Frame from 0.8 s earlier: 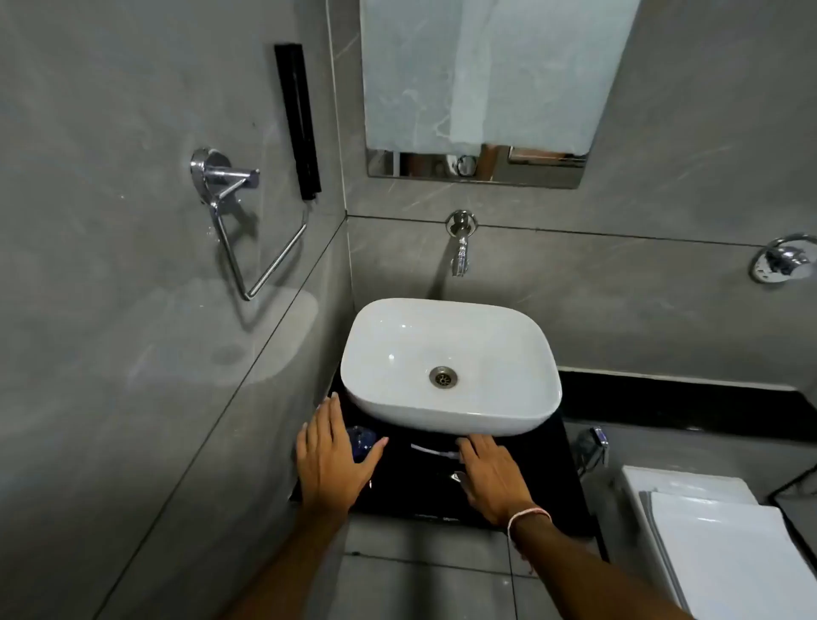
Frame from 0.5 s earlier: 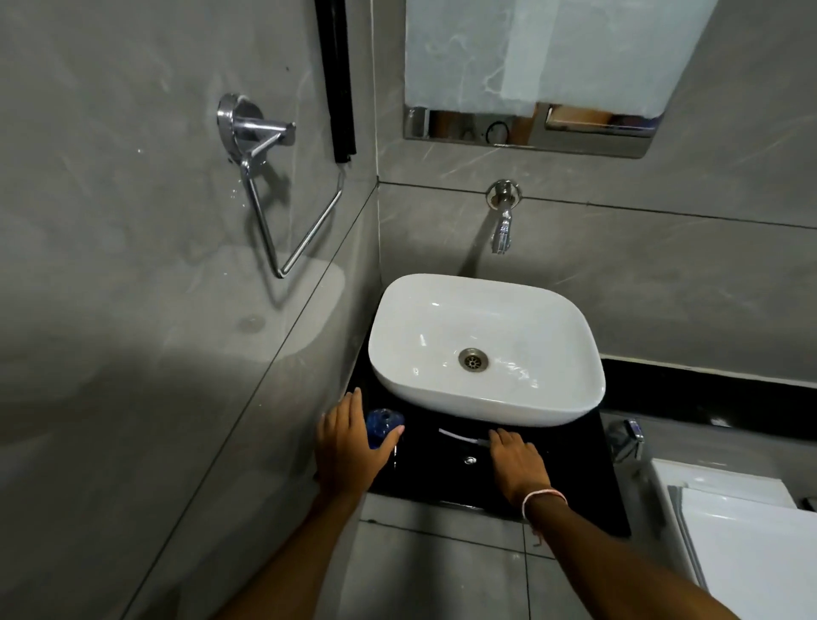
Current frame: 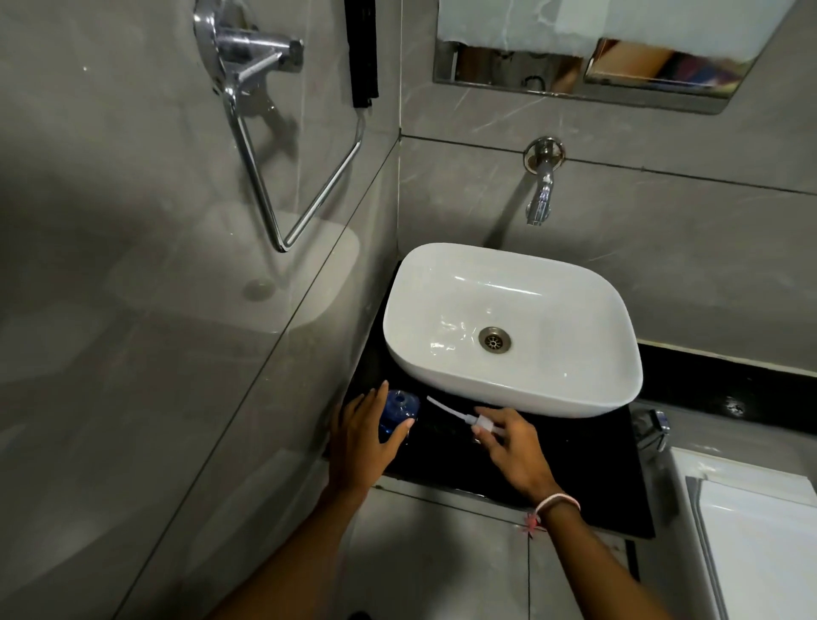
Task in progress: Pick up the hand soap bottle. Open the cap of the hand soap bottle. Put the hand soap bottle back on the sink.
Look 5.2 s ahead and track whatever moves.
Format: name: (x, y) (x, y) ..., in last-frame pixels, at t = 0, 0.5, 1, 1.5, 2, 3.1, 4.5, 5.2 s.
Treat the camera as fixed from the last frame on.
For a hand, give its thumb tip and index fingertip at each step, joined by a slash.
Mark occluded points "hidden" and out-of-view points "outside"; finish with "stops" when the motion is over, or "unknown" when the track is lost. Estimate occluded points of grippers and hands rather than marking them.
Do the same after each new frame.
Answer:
white pump cap with tube: (481, 422) (462, 380) (410, 379) (399, 394) stops
right hand: (476, 428)/(479, 412) (451, 387)/(454, 380) (417, 377)/(405, 368) (414, 395)/(394, 385) (416, 407)/(406, 381) (400, 411)/(402, 384) (400, 404)/(398, 382) (400, 399)/(394, 376)

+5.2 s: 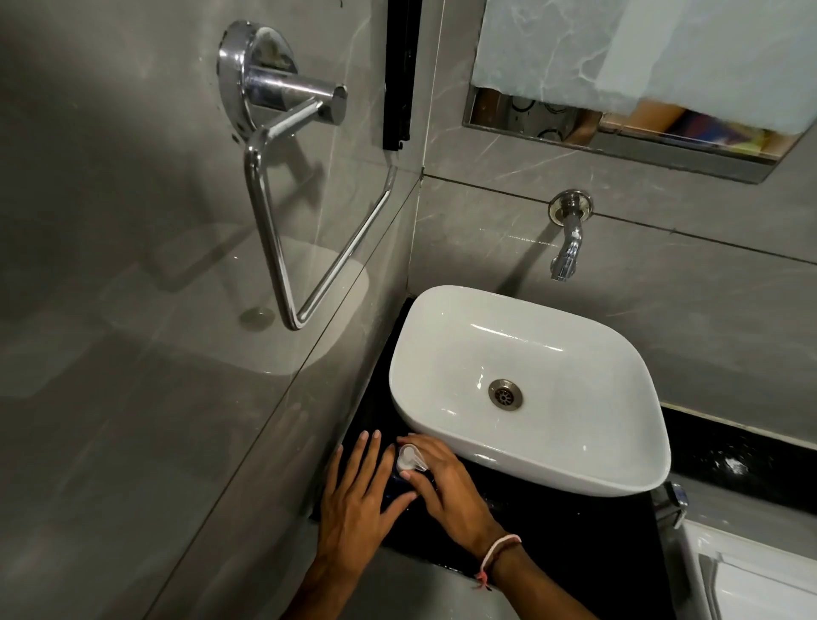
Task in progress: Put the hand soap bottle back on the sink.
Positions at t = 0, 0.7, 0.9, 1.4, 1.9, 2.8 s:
right hand: (404, 465)/(399, 437) (398, 466)/(397, 446) (396, 468)/(400, 450) (427, 470)/(404, 448) (413, 486)/(417, 445) (410, 500)/(417, 468)

